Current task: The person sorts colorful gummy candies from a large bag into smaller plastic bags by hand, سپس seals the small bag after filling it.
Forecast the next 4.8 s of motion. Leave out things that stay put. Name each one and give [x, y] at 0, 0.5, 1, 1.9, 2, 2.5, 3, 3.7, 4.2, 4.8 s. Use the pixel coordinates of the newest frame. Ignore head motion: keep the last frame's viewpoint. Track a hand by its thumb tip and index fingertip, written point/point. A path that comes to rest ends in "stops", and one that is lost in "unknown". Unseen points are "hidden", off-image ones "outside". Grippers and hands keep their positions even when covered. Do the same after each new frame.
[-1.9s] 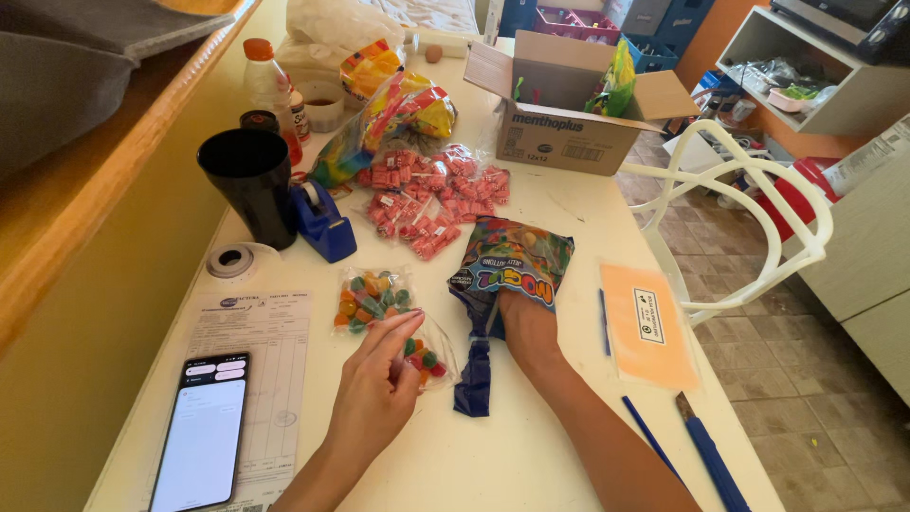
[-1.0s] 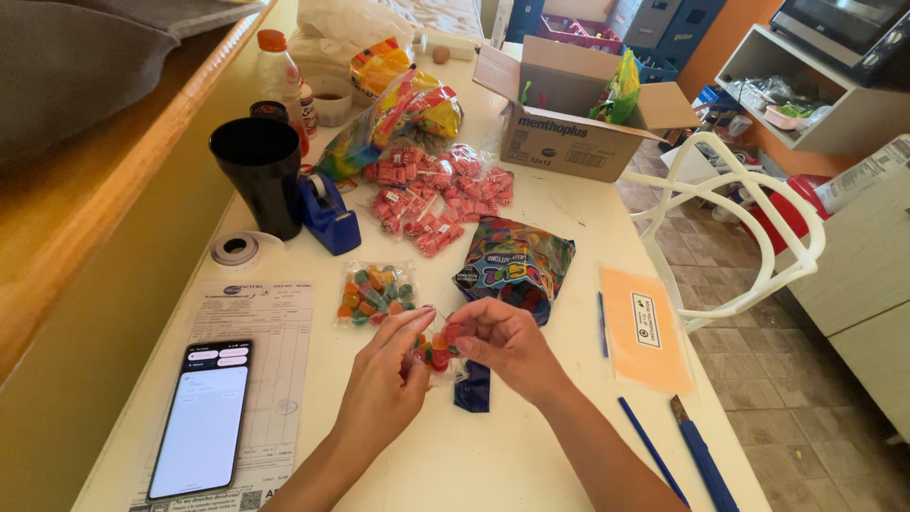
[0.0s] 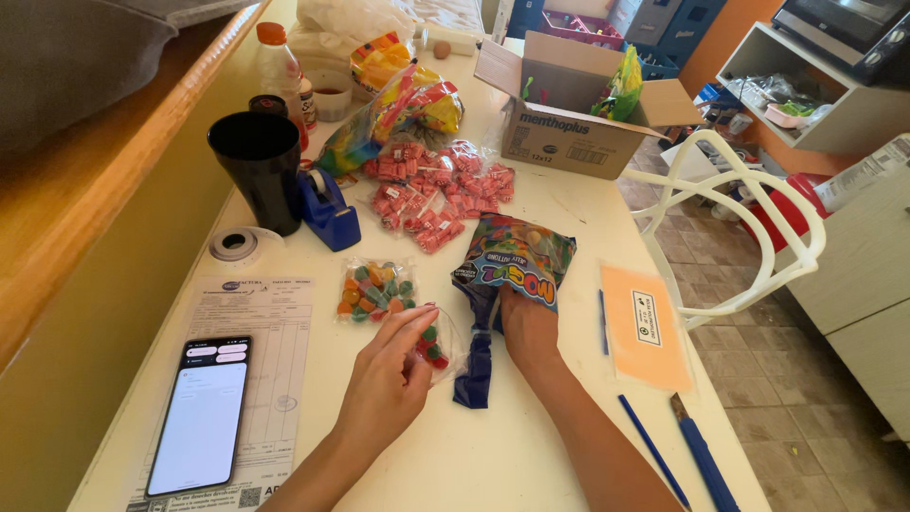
small clear bag of gummies: [432, 348] [432, 349] [431, 346] [433, 346] [435, 346] [435, 345] [429, 348] [429, 349] [431, 352] [454, 365]
left hand: [416, 356]/[435, 312] [414, 356]/[435, 312] [411, 356]/[433, 311] [413, 356]/[435, 312] [414, 356]/[435, 313] [415, 356]/[436, 312] [405, 353]/[423, 305] [409, 354]/[427, 309] [413, 355]/[432, 312] [428, 363]/[404, 282]
right hand: [517, 297]/[508, 275] [486, 315]/[484, 302] [515, 314]/[505, 297] [529, 312]/[524, 312] [532, 317]/[523, 318] [482, 324]/[481, 313] [504, 312]/[504, 307] [514, 299]/[513, 295] [446, 356]/[450, 348] [455, 352]/[466, 353]

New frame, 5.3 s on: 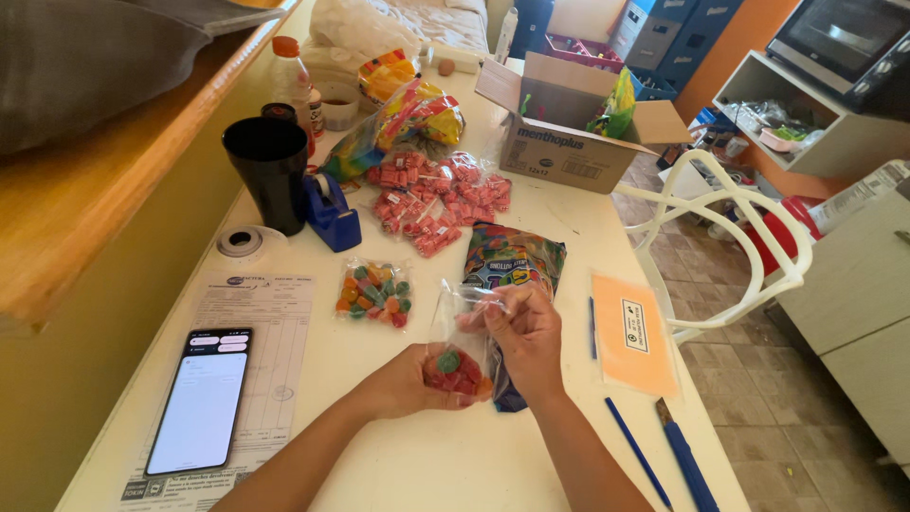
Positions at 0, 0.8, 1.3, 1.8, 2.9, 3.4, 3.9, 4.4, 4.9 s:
small clear bag of gummies: [459, 361] [449, 320] [427, 324] [423, 331] [429, 345] [425, 354] [425, 348] [425, 356] [428, 356]
left hand: [470, 405]/[475, 377] [427, 334]/[425, 325] [442, 355]/[427, 336] [445, 379]/[425, 330] [426, 334]/[426, 310] [409, 309]/[420, 321] [427, 348]/[404, 320] [424, 346]/[411, 336] [414, 371]/[411, 316]
right hand: [490, 308]/[506, 316] [445, 342]/[448, 317] [440, 345]/[453, 294] [438, 354]/[446, 312] [457, 320]/[450, 317] [437, 343]/[437, 326] [430, 348]/[439, 325] [437, 338]/[440, 320] [447, 321]/[447, 317]

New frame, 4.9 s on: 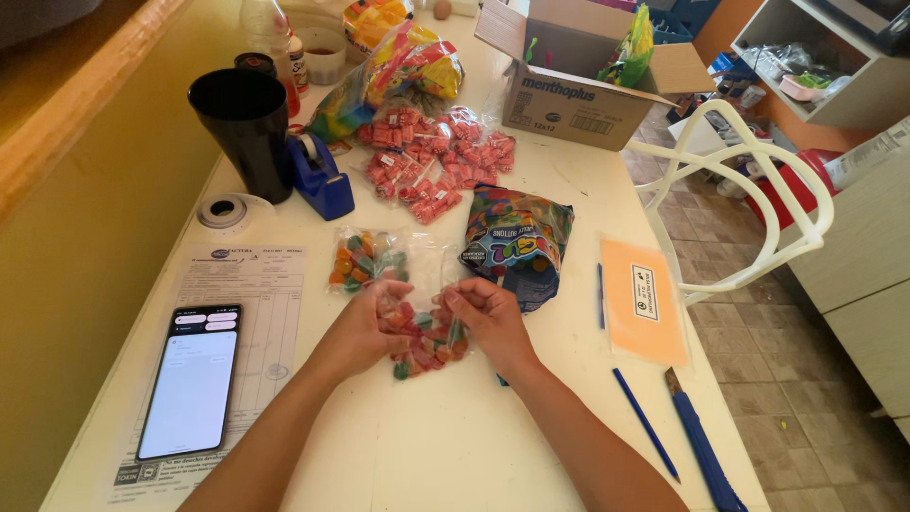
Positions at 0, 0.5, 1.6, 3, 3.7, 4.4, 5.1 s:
small clear bag of gummies: [425, 331] [431, 331] [422, 308] [427, 394] [430, 389] [428, 397] [443, 388]
left hand: [411, 349]/[407, 290] [417, 315]/[418, 301] [402, 301]/[415, 302] [416, 510]/outside outside/[445, 419] outside/[448, 483] [444, 429]/[429, 365]
right hand: [445, 295]/[444, 290] [456, 284]/[457, 285] [457, 301]/[466, 280] [476, 487]/[481, 489] [508, 497]/[509, 498] [498, 447]/[473, 433] [480, 385]/[465, 373]

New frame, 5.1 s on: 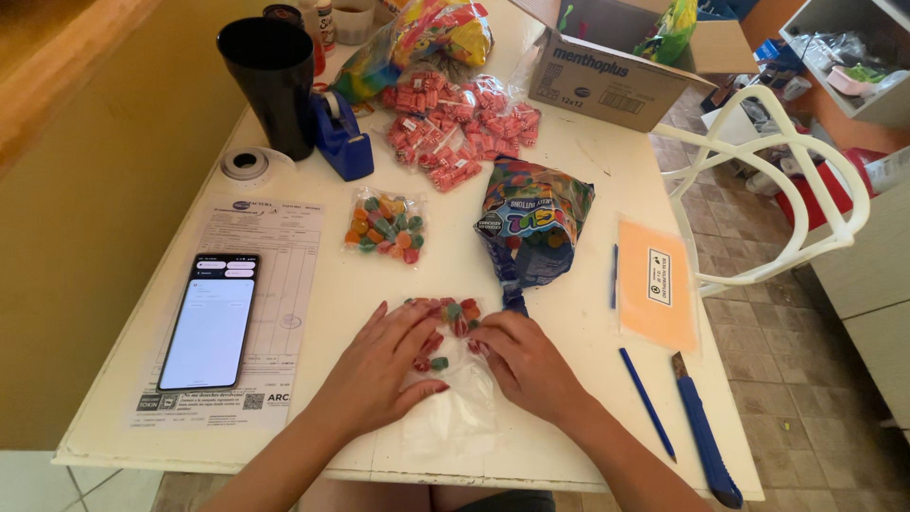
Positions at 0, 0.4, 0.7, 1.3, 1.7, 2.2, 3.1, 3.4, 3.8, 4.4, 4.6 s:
small clear bag of gummies: [448, 346] [449, 344] [446, 343] [445, 340] [447, 338] [450, 343] [440, 341] [427, 340] [429, 341] stops
piece of clear tape: hidden hidden hidden hidden hidden hidden hidden hidden [365, 164] [393, 231] [424, 300]
left hand: [447, 387]/[436, 325] [430, 378]/[441, 337] [442, 374]/[433, 335] [390, 456]/[446, 390] [431, 382]/[442, 372] [423, 320]/[423, 328] [415, 313]/[409, 319] [406, 314]/[402, 320] [409, 312]/[404, 318] stops
right hand: [485, 347]/[470, 334] [495, 333]/[477, 314] [488, 338]/[471, 313] [477, 431]/[462, 417] [484, 382]/[473, 375] [484, 318]/[483, 329] [363, 124]/[373, 141] [351, 121]/[350, 120] [364, 161]/[365, 164] [400, 220]/[397, 229] [428, 298]/[435, 298]

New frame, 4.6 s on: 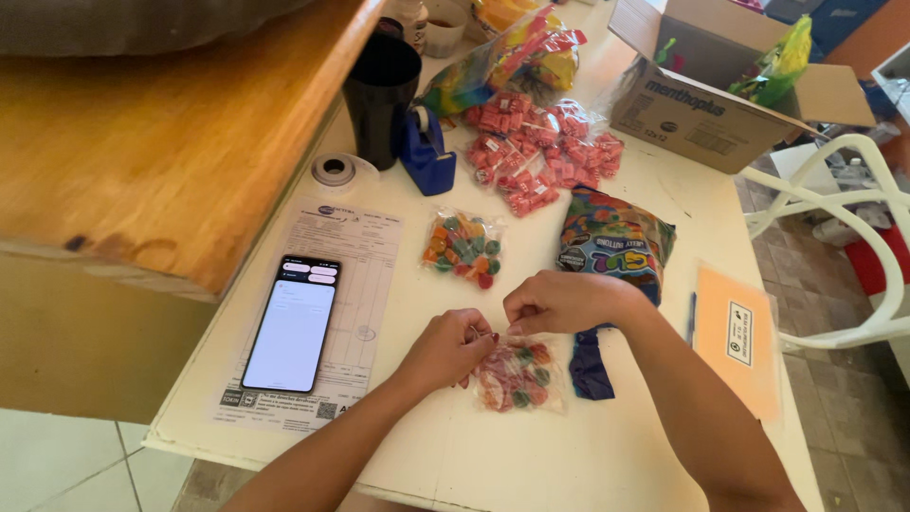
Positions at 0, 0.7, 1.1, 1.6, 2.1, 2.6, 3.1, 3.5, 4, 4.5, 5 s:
small clear bag of gummies: [518, 374] [515, 375] [517, 375] [506, 397] [504, 421] [495, 397] [449, 308] [454, 276] [458, 278] stops
left hand: [493, 342]/[489, 346] [490, 344]/[488, 347] [491, 344]/[488, 344] [498, 352]/[490, 346] [507, 418]/[500, 391] [503, 378]/[494, 362] [410, 270]/[439, 292] [461, 306]/[466, 298] [501, 348]/[502, 309] [631, 403]/[627, 399] [684, 319]/[694, 310]
right hand: [513, 333]/[519, 333] [509, 343]/[520, 332] [527, 317]/[533, 315] [522, 389]/[528, 376] [518, 426]/[524, 399] [519, 431]/[535, 360] [492, 311]/[483, 303] [506, 263]/[500, 250] [718, 338]/[746, 329] [708, 328]/[717, 348] [713, 335]/[716, 341]

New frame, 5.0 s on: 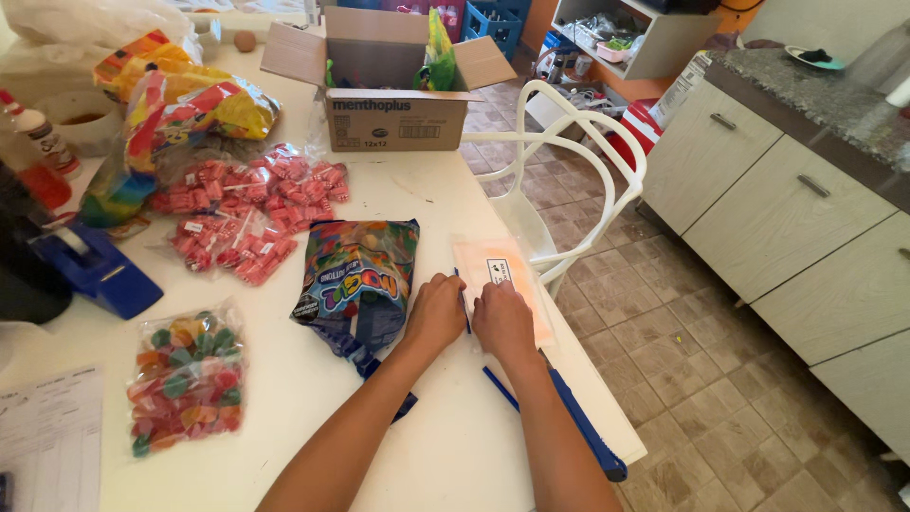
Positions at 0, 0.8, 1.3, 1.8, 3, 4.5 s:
empty clear plastic bag: hidden hidden [464, 261] [463, 259] [465, 224] [286, 374]
left hand: [455, 300]/[460, 288] [485, 284]/[448, 274] [461, 277]/[455, 281] [473, 277]/[461, 279] [433, 226]/[443, 196] [215, 399]/[195, 421]
right hand: [479, 303]/[487, 305] [494, 296]/[497, 296] [494, 295]/[496, 293] [494, 293]/[497, 292] [483, 282]/[487, 285] [352, 334]/[357, 341]

